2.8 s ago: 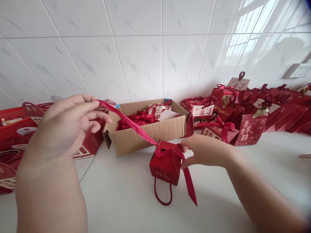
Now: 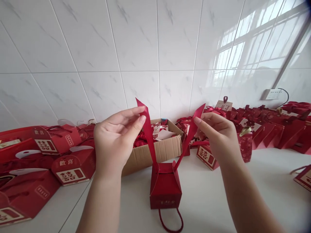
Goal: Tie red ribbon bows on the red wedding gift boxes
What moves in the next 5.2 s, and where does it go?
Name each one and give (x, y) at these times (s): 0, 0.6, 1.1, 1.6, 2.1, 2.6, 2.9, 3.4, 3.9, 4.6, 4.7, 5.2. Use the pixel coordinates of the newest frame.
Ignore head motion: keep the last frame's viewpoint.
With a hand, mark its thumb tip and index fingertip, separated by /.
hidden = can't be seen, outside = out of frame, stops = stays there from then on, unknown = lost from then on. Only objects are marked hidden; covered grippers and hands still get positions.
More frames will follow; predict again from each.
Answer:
small red gift box with rope handle: (165, 186) (174, 185) (170, 183) (170, 186) (169, 187) (171, 188) (169, 190) stops
red satin ribbon: (158, 165) (163, 165) (158, 162) (158, 167) (158, 168) (160, 168) (162, 141) (163, 140) (161, 147) (167, 154) (166, 155) (170, 153)
left hand: (146, 119)/(144, 109) (152, 124)/(151, 114) (144, 121)/(143, 109) (146, 124)/(147, 120) (148, 126)/(148, 117) (147, 124)/(139, 118) (163, 130)/(161, 128) (166, 131)/(154, 116) (161, 135)/(158, 130) (163, 151)/(165, 141) (164, 147)/(166, 141) (166, 153)/(169, 146)
right hand: (195, 119)/(196, 123) (197, 113)/(196, 118) (199, 113)/(198, 116) (194, 113)/(194, 119) (197, 111)/(196, 118) (195, 112)/(194, 118) (175, 125)/(172, 128) (167, 135)/(163, 130) (171, 144)/(165, 148) (176, 154)/(166, 153) (177, 154)/(166, 153) (177, 151)/(171, 148)

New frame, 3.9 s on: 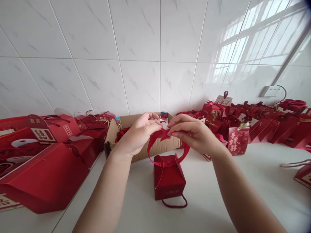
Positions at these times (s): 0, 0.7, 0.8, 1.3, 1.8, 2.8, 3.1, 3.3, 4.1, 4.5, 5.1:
red satin ribbon: (164, 135) (169, 143) (168, 144) (173, 142) (170, 143) (168, 165) (169, 166) (169, 166) (169, 169) (171, 169) (174, 166)
left hand: (163, 124)/(160, 119) (165, 140)/(168, 130) (166, 136)/(168, 131) (169, 141)/(171, 135) (168, 138)/(165, 129) (101, 176)/(110, 156) (124, 174)/(130, 163) (152, 167)/(150, 160) (167, 172)/(152, 173) (165, 172)/(153, 167) (176, 159)/(174, 161)
right hand: (173, 133)/(167, 137) (178, 143)/(168, 143) (179, 143)/(167, 143) (179, 140)/(173, 137) (177, 146)/(169, 143) (217, 168)/(222, 174) (206, 159)/(201, 154) (184, 159)/(184, 158) (178, 165)/(191, 172) (194, 164)/(192, 168) (174, 163)/(173, 163)

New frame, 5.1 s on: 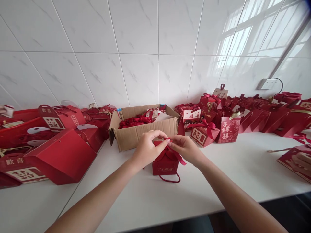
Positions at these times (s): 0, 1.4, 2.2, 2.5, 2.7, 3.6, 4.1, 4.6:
small red gift box with rope handle: (165, 162) (162, 165) (163, 165) (161, 166) (159, 166) (159, 173) stops
red satin ribbon: (167, 146) (161, 147) (162, 149) (161, 150) (161, 150) (160, 157) (157, 159) (158, 159)
left hand: (169, 140)/(168, 142) (159, 145)/(155, 147) (157, 148)/(159, 149) (158, 145)/(157, 145) (158, 149)/(158, 149) (156, 151)/(159, 153) (152, 147)/(159, 150) (156, 154)/(153, 157)
right hand: (167, 143)/(167, 145) (161, 145)/(164, 146) (164, 147)/(162, 152) (161, 147)/(160, 155) (160, 148)/(157, 154) (165, 150)/(167, 148) (166, 161)/(154, 161) (166, 163)/(153, 164)

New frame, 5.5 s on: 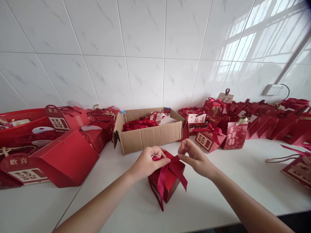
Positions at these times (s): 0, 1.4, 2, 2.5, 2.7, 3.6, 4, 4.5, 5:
small red gift box with rope handle: (166, 179) (165, 180) (164, 179) (163, 182) (164, 179) (241, 165) (215, 144) (216, 148) (216, 148)
red satin ribbon: (170, 164) (169, 167) (165, 167) (164, 169) (162, 166) (252, 159) (218, 137) (219, 140) (219, 140)
open cardboard box of ribbons and cards: (149, 131) (149, 131) (149, 131) (149, 131) (149, 131) (149, 131) (149, 131) (149, 131) (149, 121)
left hand: (171, 160)/(154, 160) (171, 168)/(153, 165) (156, 144)/(156, 161) (157, 146)/(157, 160) (155, 146)/(156, 160) (168, 162)/(175, 163) (168, 162)/(177, 163) (172, 164)/(171, 159) (163, 135)/(157, 125)
right hand: (179, 154)/(183, 154) (180, 157)/(190, 154) (171, 154)/(171, 157) (165, 165)/(166, 169) (165, 172)/(165, 164) (244, 176)/(269, 160) (216, 151)/(229, 134) (215, 182)/(215, 170) (215, 182)/(214, 171)

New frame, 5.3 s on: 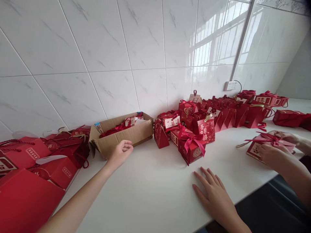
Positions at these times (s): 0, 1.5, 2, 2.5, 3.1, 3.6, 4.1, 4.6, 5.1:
red gift bag with clear window: (27, 201) (27, 201) (27, 201) (27, 201) (27, 201) outside (82, 184) (156, 161) (158, 176)
small red tapered gift box: (161, 135) (159, 120) (157, 121) stops
left hand: (136, 147)/(132, 144) (161, 129)/(159, 128) (153, 144)/(155, 135) (107, 142)/(102, 137) (56, 167)/(54, 158) outside (89, 192)/(91, 191) (125, 138)/(126, 132) (128, 144)/(125, 145)

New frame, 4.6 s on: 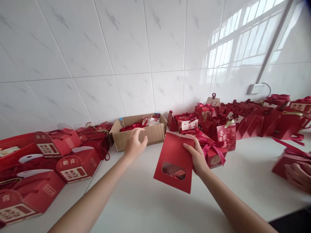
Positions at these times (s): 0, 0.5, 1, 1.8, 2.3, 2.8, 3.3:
open cardboard box of ribbons and cards: (139, 131) (139, 138) (144, 146) stops
red gift bag with clear window: (175, 162) (178, 176) (176, 189) (173, 198) (167, 199) (166, 201) (166, 202)
wedding card with couple illustration: hidden hidden (164, 135) (176, 186) (165, 187) stops
left hand: (145, 136)/(145, 131) (146, 142)/(143, 143) (161, 139)/(161, 133) (164, 223)/(168, 193) (158, 179)/(156, 173) (160, 178)/(158, 169) (160, 178)/(159, 170)
right hand: (185, 143)/(187, 137) (184, 150)/(186, 149) (174, 160)/(182, 165) (177, 173)/(181, 174) (182, 172)/(181, 164) (173, 173)/(173, 170) (173, 173)/(175, 170)

